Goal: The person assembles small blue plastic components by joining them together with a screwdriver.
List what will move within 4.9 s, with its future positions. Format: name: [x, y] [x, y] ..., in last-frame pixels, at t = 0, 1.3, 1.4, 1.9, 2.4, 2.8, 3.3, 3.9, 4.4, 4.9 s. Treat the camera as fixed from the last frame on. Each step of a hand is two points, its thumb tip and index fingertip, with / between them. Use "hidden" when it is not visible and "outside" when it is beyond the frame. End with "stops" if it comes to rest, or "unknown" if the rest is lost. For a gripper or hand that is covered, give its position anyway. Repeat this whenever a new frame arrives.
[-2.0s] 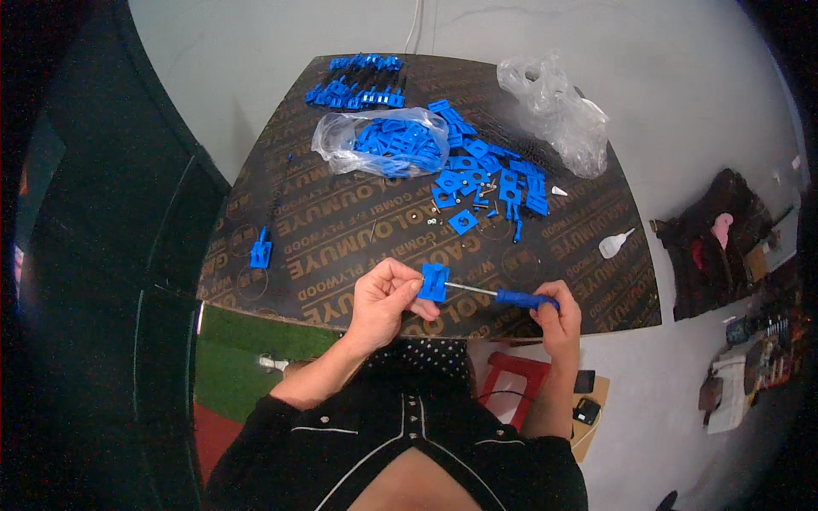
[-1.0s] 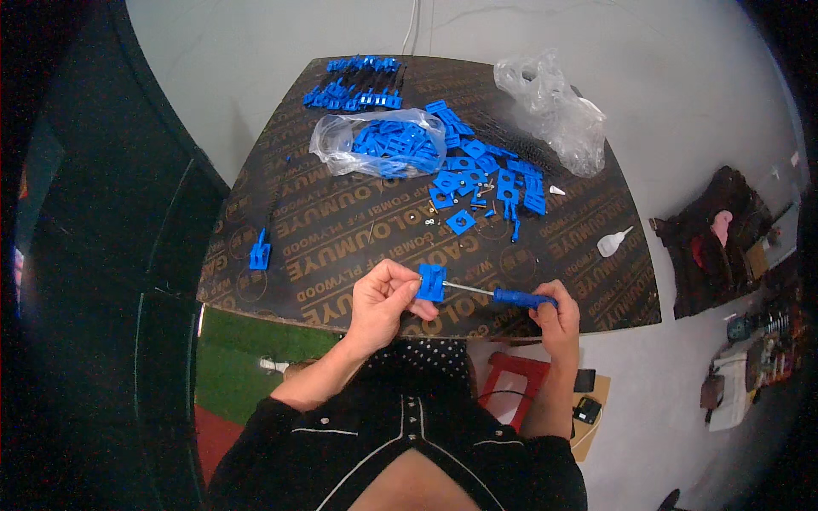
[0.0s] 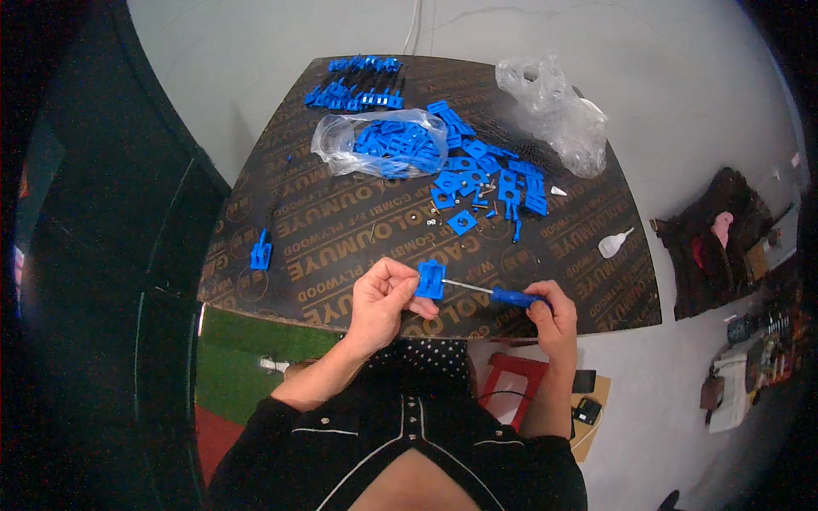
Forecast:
right hand: [532, 301]/[530, 294] [531, 303]/[528, 295] [531, 303]/[528, 295] [531, 305]/[528, 295] [529, 305]/[527, 296] [529, 306]/[527, 297] [528, 306]/[526, 297] [530, 315]/[532, 296] [540, 304]/[536, 287] [529, 319]/[536, 303]

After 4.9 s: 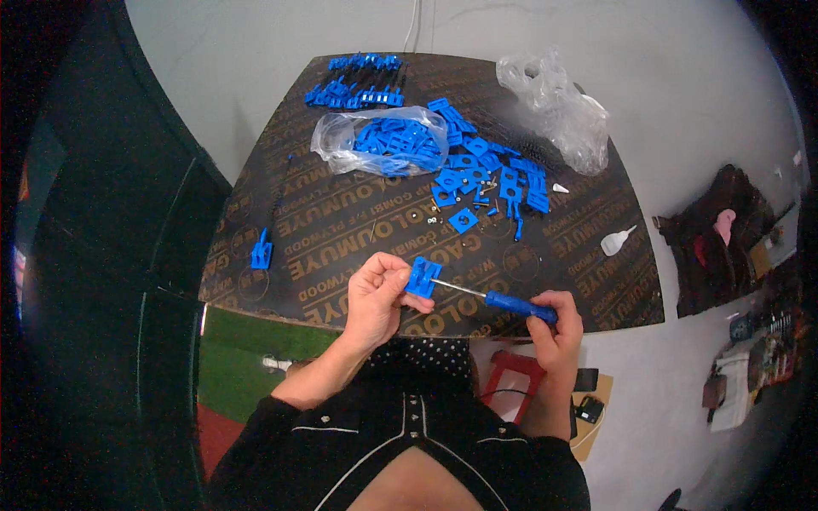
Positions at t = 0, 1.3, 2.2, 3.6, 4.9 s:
right hand: [531, 318]/[538, 302] [529, 302]/[531, 291] stops

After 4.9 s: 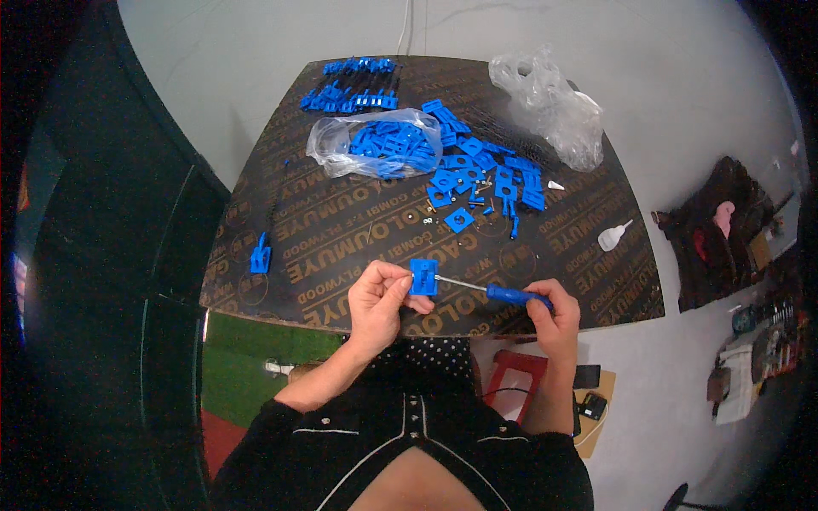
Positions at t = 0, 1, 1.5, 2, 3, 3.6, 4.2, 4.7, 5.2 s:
blue plastic component: [423, 277] [419, 276] [401, 225] [408, 178] [404, 195] stops
blue-handled screwdriver: [492, 291] [488, 296] [472, 252] [471, 205] [459, 223] [456, 227] stops
left hand: [404, 278]/[408, 276] [401, 272]/[406, 269] [382, 216]/[386, 215] [394, 168]/[397, 168] [390, 189]/[394, 188] stops
right hand: [530, 300]/[530, 293] [518, 310]/[519, 294] [500, 276]/[504, 255] [484, 222]/[485, 204] [473, 239]/[474, 220] [471, 243]/[472, 223] stops

